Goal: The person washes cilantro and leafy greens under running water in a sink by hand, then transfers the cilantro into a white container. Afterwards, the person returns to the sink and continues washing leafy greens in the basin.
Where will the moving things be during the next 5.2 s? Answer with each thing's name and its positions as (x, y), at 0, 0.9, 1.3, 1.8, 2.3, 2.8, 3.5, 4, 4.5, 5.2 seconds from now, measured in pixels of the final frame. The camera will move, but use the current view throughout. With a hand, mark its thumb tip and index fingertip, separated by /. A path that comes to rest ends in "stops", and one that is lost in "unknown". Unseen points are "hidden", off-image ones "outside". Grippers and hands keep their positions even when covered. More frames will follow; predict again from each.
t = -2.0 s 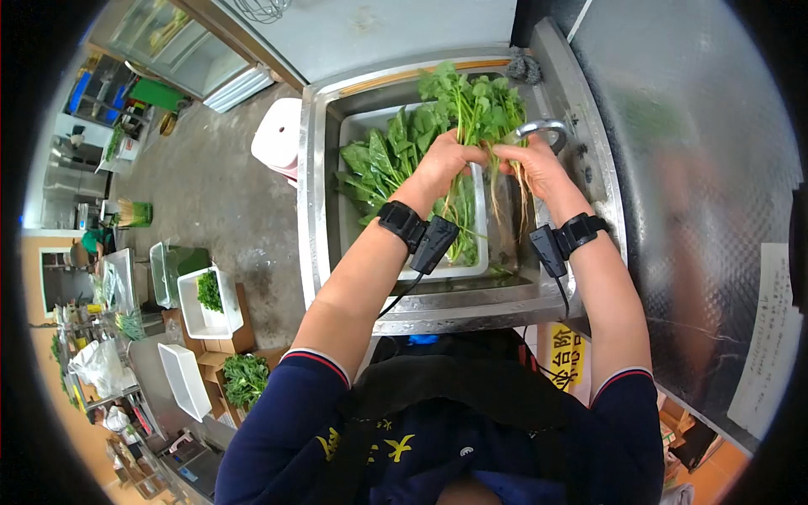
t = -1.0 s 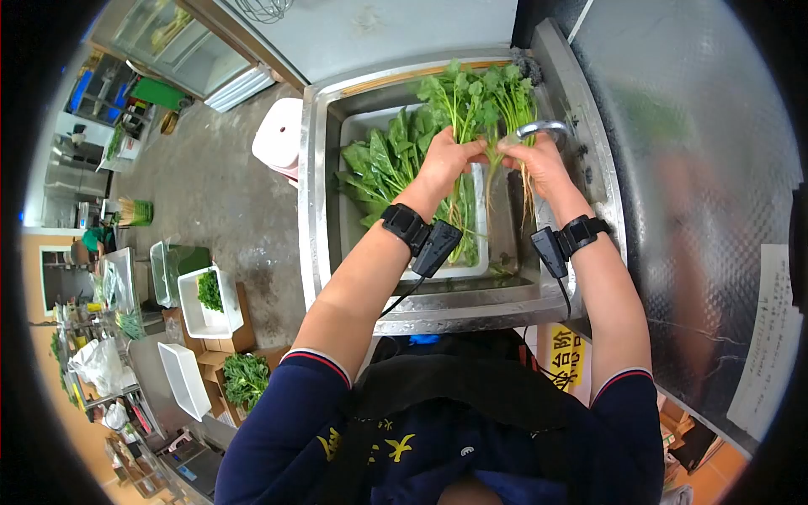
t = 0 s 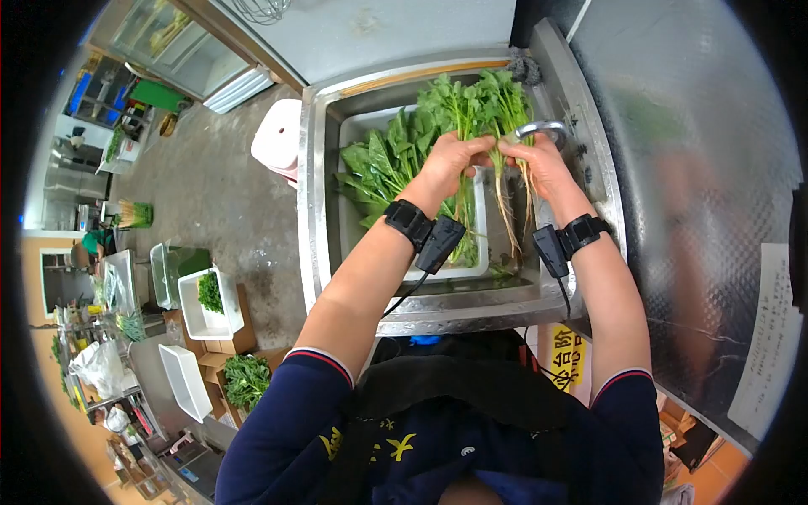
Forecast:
bunch of cilantro with roots: (485, 126) (490, 120) (494, 127) (488, 134) (489, 129) (490, 128) (493, 131) stops
left hand: (492, 137)/(490, 139) (498, 131)/(496, 133) (462, 122)/(469, 131) (472, 115)/(490, 112) (481, 141)/(478, 147) (479, 136)/(482, 130) (487, 140)/(492, 142) (490, 142)/(487, 146) (487, 150)/(483, 143) (487, 150)/(483, 143)
right hand: (502, 141)/(511, 136) (504, 130)/(507, 128) (516, 137)/(514, 140) (482, 163)/(487, 156) (495, 148)/(505, 146) (501, 140)/(509, 145) (494, 150)/(498, 147) (489, 158)/(493, 145) (496, 152)/(504, 146) (495, 152)/(495, 146)

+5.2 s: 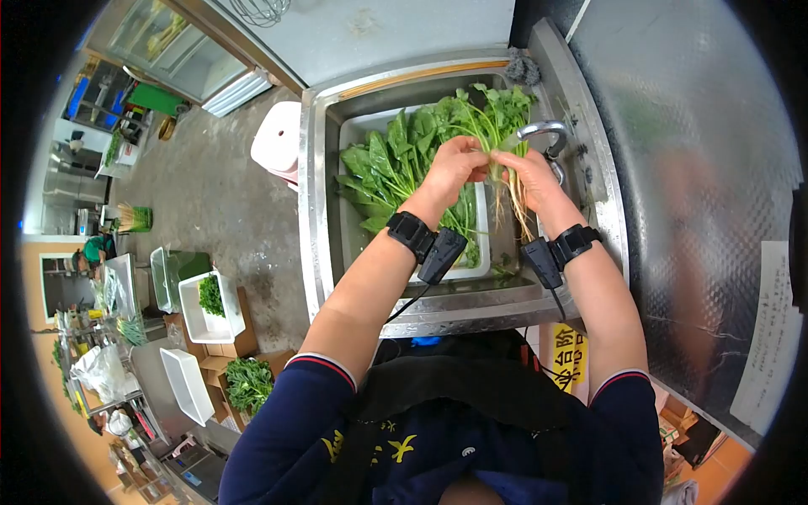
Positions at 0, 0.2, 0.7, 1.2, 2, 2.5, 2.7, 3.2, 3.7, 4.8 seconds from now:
bunch of cilantro with roots: (497, 136) (497, 139) (468, 209) (445, 187) (474, 195) (483, 199) (484, 202) (487, 198) (484, 183) (413, 153)
left hand: (488, 151)/(484, 143) (487, 152)/(482, 146) (474, 222)/(495, 168) (468, 186)/(447, 175) (492, 170)/(500, 176) (496, 167)/(510, 187) (503, 176)/(516, 196) (511, 186)/(512, 190) (468, 202)/(448, 186) (430, 145)/(423, 138)
right hand: (496, 153)/(496, 147) (492, 151)/(490, 148) (460, 221)/(459, 218) (495, 175)/(487, 174) (496, 153)/(488, 148) (504, 156)/(499, 158) (499, 161)/(493, 163) (498, 148)/(486, 160) (521, 118)/(510, 120) (545, 181)/(544, 172)

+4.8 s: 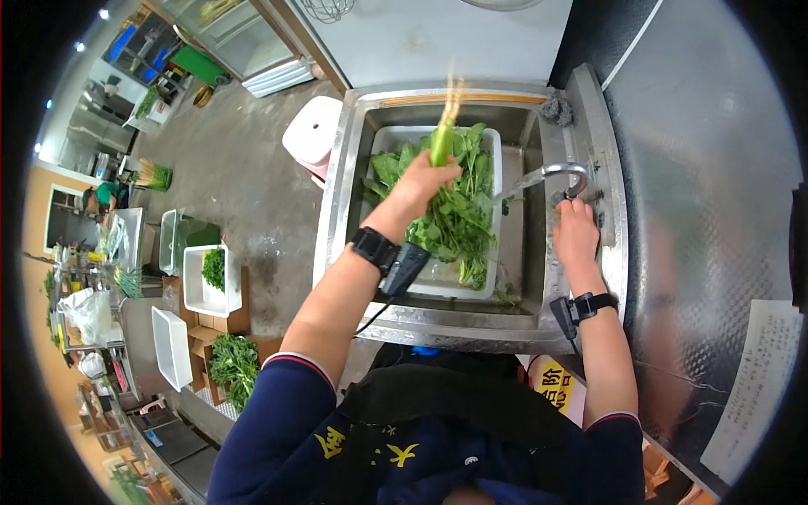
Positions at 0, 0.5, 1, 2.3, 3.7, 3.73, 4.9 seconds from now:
bunch of cilantro with roots: (443, 170) (452, 204) (473, 154) (295, 277) (202, 312) (199, 313) (211, 253)
left hand: (460, 167)/(454, 158) (452, 219)/(444, 187) (294, 292)/(275, 265) (297, 294)/(266, 257) (180, 321)/(171, 316) (178, 322)/(170, 318) (189, 330)/(188, 334)
right hand: (560, 219)/(560, 210) (468, 212)/(473, 182) (519, 75)/(476, 94) (236, 307)/(249, 293) (159, 325)/(157, 303) (159, 324)/(158, 302) (181, 255)/(184, 248)

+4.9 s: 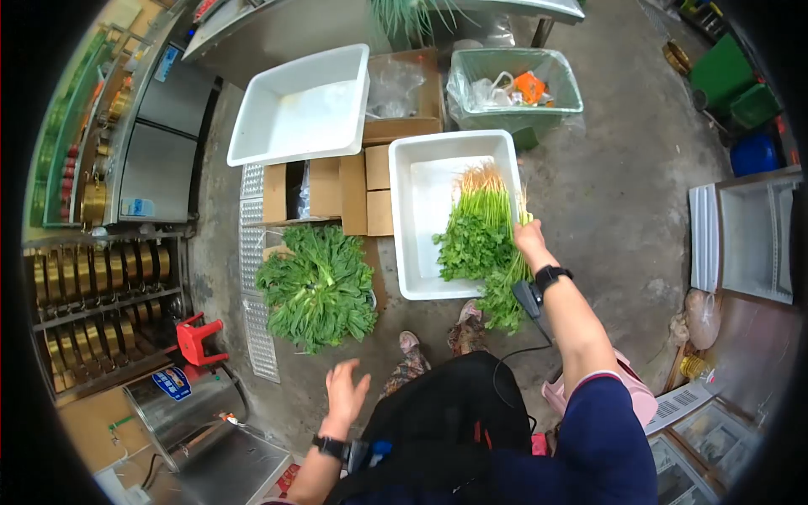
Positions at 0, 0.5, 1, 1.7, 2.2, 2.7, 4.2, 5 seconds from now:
bunch of cilantro with roots: (515, 263) (491, 229) stops
left hand: (368, 377)/(357, 360) (376, 389)/(372, 384) (380, 380)/(377, 375) unknown
right hand: (518, 218)/(531, 218) (480, 205)/(498, 191) (516, 232)/(521, 217) unknown

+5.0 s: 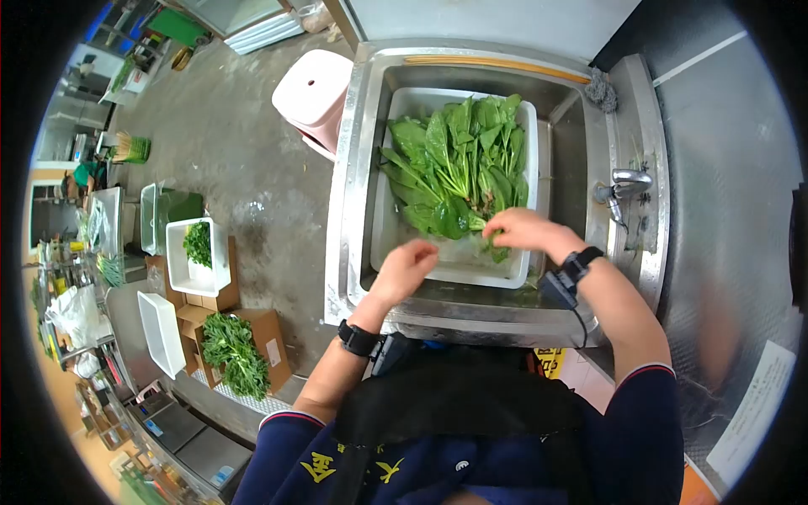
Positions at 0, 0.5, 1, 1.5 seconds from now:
single spinach plant: (465, 223) (478, 226) (456, 232) (421, 220)
left hand: (436, 258)/(433, 248) (456, 182)/(467, 174) (408, 194)/(424, 188) (347, 195)/(367, 186)
right hand: (504, 240)/(494, 234) (483, 201)/(471, 187) (538, 169)/(528, 162) (499, 226)/(501, 213)

